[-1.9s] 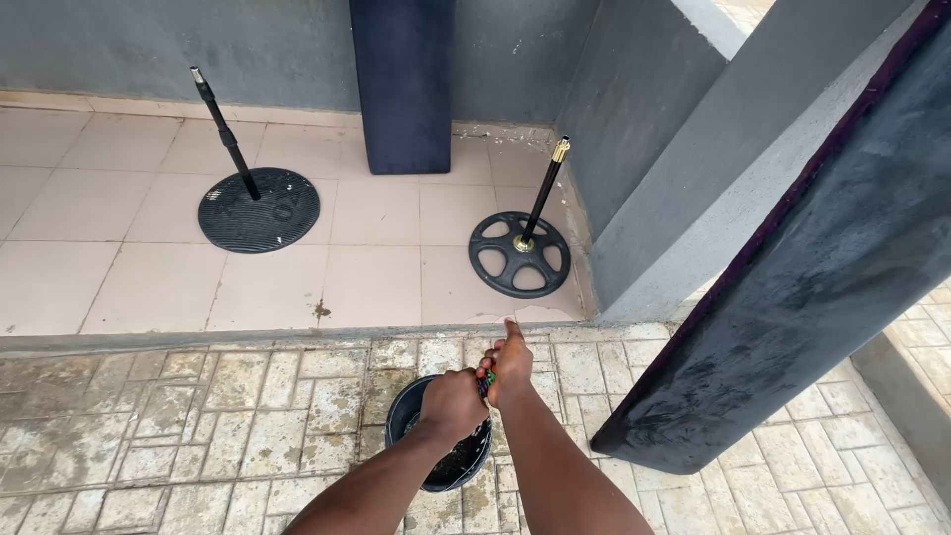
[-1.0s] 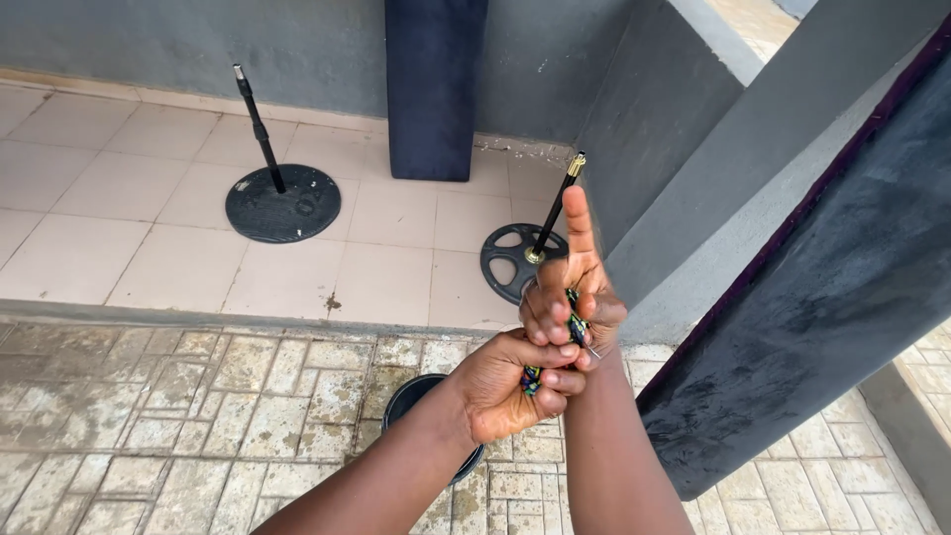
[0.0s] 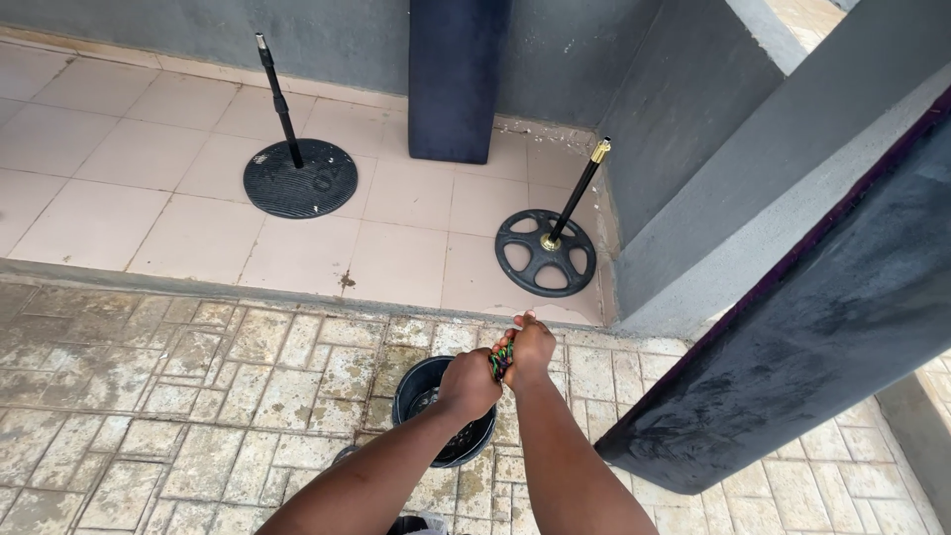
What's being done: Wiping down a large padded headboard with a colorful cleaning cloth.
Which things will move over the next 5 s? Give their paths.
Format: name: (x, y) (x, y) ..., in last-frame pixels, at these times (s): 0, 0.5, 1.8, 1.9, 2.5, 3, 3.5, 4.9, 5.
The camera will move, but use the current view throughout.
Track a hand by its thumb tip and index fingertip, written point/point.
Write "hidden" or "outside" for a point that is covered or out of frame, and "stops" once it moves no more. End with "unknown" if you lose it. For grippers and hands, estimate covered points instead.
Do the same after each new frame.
colorful patterned cleaning cloth: (501, 360) (427, 315) (356, 75) (360, 70) outside outside outside outside outside
left hand: (493, 380)/(491, 373) (415, 322)/(417, 300) (338, 74)/(347, 67) (343, 64)/(351, 56) outside outside outside outside outside
right hand: (530, 313)/(517, 321) (463, 292)/(419, 299) (369, 72)/(365, 67) (371, 64)/(371, 61) outside outside outside outside outside

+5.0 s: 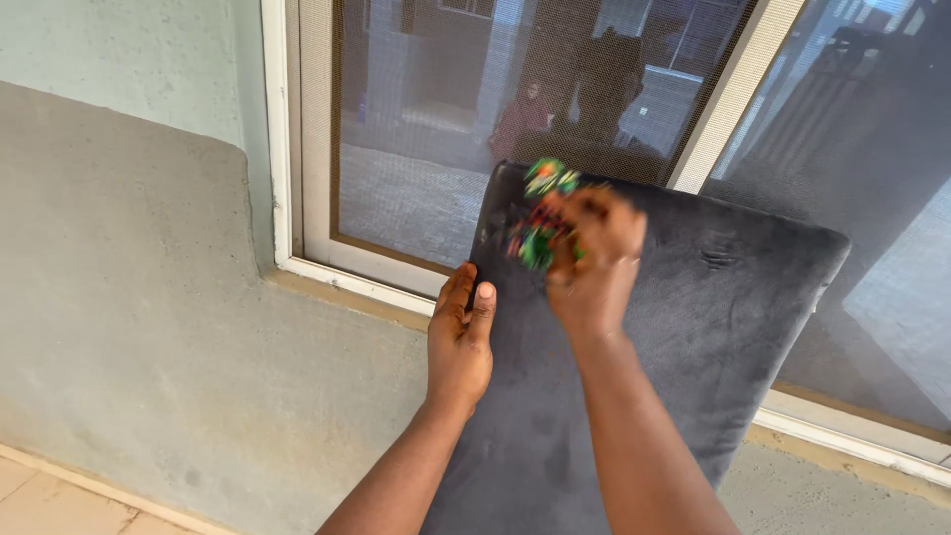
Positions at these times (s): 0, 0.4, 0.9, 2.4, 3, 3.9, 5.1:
colorful patterned cleaning cloth: (544, 213) (483, 248) (478, 287) (547, 149) (535, 156) (703, 210) (488, 243)
left hand: (489, 282)/(470, 264) (465, 254)/(472, 252) (448, 248)/(467, 241) (442, 260)/(460, 271) (459, 246)/(481, 254) (549, 260)/(528, 227) (446, 240)/(459, 232)
right hand: (576, 243)/(558, 197) (511, 273)/(488, 236) (508, 297)/(478, 264) (509, 211)/(512, 203) (510, 221)/(497, 216) (717, 235)/(686, 204) (495, 294)/(474, 287)

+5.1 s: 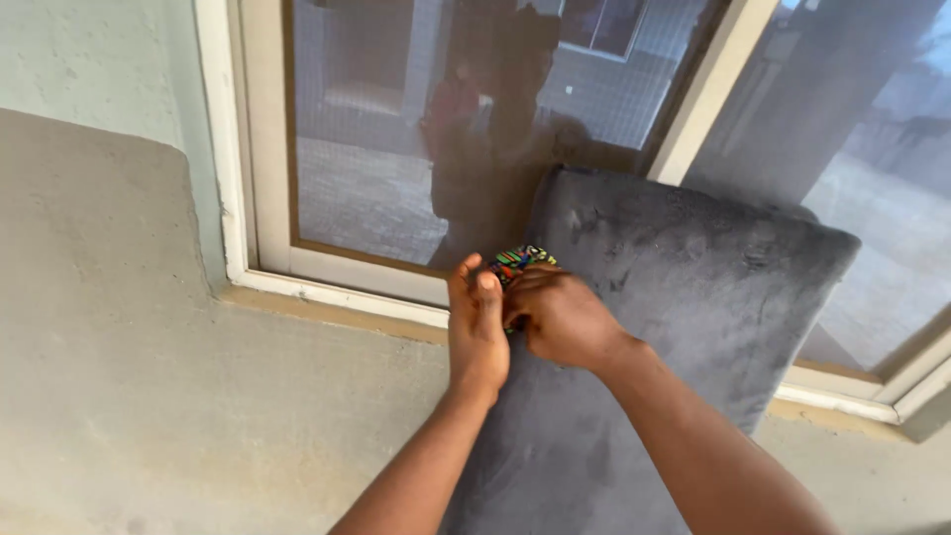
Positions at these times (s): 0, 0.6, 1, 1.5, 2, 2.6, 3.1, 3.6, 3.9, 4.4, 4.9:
colorful patterned cleaning cloth: (520, 270) (491, 267) (485, 287) (569, 229) (597, 204) (669, 218) (729, 237) (841, 361) (903, 310) (781, 450) (703, 389)
left hand: (491, 278)/(481, 258) (428, 284)/(427, 263) (429, 286)/(437, 258) (546, 318)/(524, 258) (616, 335)/(558, 262) (731, 328)/(650, 247) (804, 350)/(751, 309) (831, 352)/(777, 314) (822, 365)/(782, 330) (810, 378)/(777, 345) (712, 376)/(690, 354)
right hand: (535, 326)/(511, 321) (468, 336)/(472, 319) (495, 315)/(475, 297) (595, 265)/(561, 233) (612, 235)/(589, 190) (669, 239)/(663, 208) (746, 267)/(723, 235) (876, 367)/(881, 328) (915, 326)/(928, 294) (797, 462)/(811, 437) (690, 433)/(680, 382)

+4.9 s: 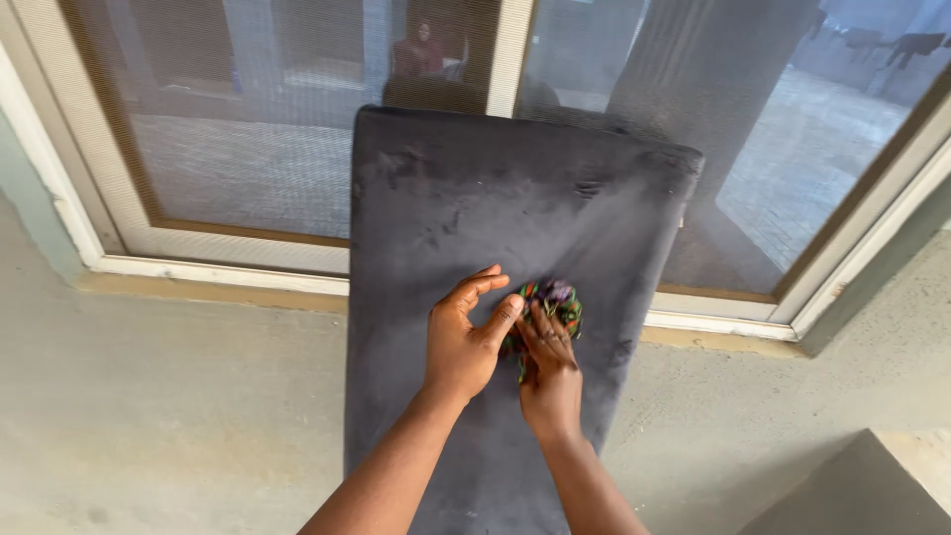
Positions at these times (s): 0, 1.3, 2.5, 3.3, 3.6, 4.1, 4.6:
colorful patterned cleaning cloth: (545, 315) (338, 178) (367, 189) (685, 186) (649, 341) (568, 153) (509, 124)
left hand: (519, 299)/(508, 280) (405, 263)/(356, 211) (387, 262)/(337, 192) (503, 251)/(443, 188) (491, 241)/(435, 194) (442, 254)/(400, 208) (380, 256)/(337, 213)
right hand: (537, 360)/(521, 311) (392, 172)/(365, 144) (379, 221)/(366, 187) (670, 217)/(684, 175) (660, 330)/(654, 322) (601, 140)/(622, 105) (526, 101)/(532, 96)

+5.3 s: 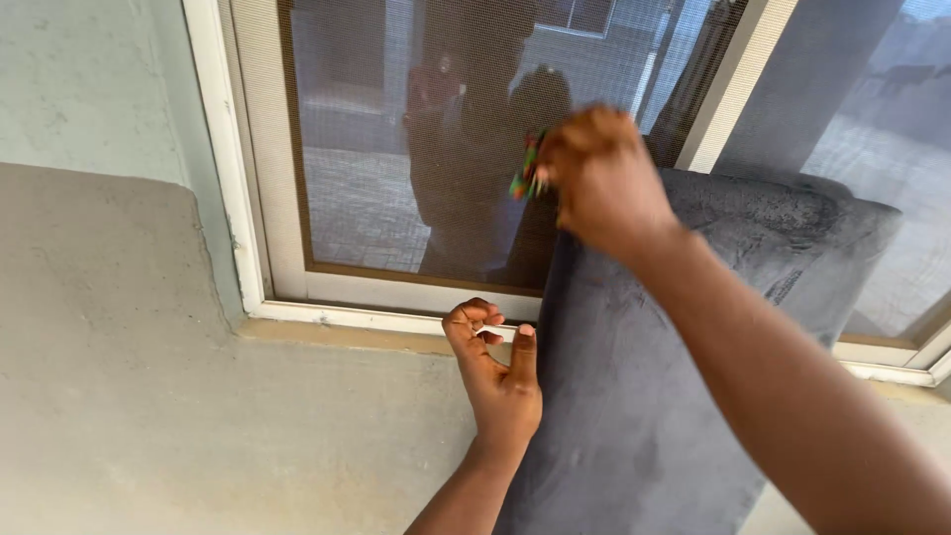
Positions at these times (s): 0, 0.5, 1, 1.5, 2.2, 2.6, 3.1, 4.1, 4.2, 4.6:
colorful patterned cleaning cloth: (529, 166) (519, 384) (534, 343) (549, 304) (583, 389) (644, 252) (744, 237) (744, 384) (810, 301) (741, 441)
left hand: (528, 323)/(491, 311) (461, 336)/(460, 290) (477, 346)/(457, 287) (483, 339)/(473, 277) (580, 353)/(551, 288) (607, 349)/(571, 297) (683, 377)/(592, 318) (777, 377)/(705, 326) (788, 379)/(714, 328) (788, 371)/(717, 328)
right hand: (558, 187)/(542, 169) (528, 378)/(513, 373) (509, 418)/(504, 395) (554, 361)/(528, 343) (593, 417)/(574, 397) (668, 279)/(666, 240) (742, 266)/(754, 237) (765, 385)/(751, 356) (819, 299)/(837, 283) (752, 445)/(722, 421)

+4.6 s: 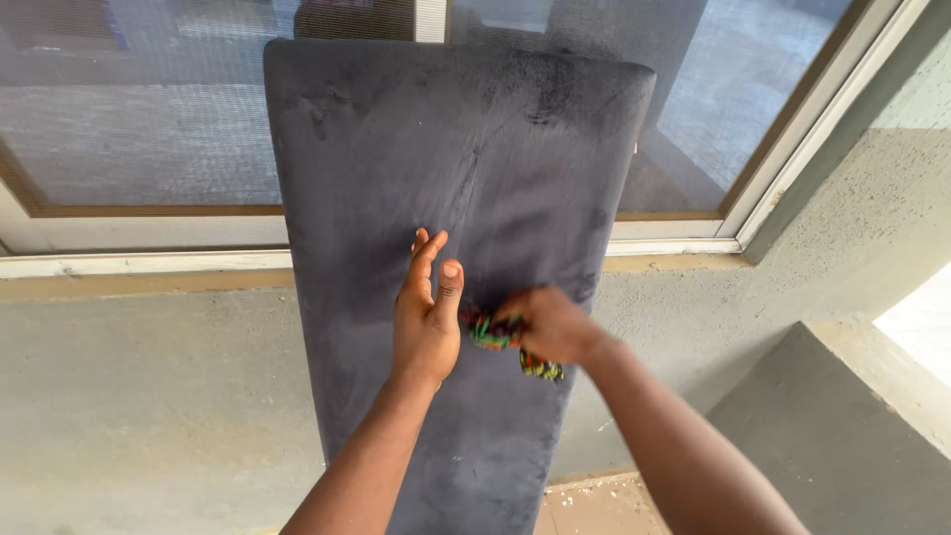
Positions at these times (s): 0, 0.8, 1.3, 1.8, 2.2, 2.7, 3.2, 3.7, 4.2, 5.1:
colorful patterned cleaning cloth: (508, 339) (622, 105) (587, 317) (585, 269) (669, 237) (604, 327) (667, 91) (693, 116) (644, 161) (636, 153)
left hand: (456, 266)/(441, 232) (556, 255)/(526, 222) (582, 261)/(548, 231) (564, 297)/(536, 267) (587, 266)/(546, 238) (644, 253)/(591, 236) (669, 236)/(606, 221) (672, 236)/(605, 220) (669, 236)/(605, 221) (667, 238)/(589, 215)
right hand: (518, 340)/(492, 323) (652, 113)/(643, 82) (600, 321)/(587, 303) (602, 287)/(589, 261) (680, 252)/(684, 226) (603, 320)/(604, 317) (669, 101)/(674, 76) (695, 116)/(684, 111) (645, 154)/(642, 158) (636, 147)/(637, 138)

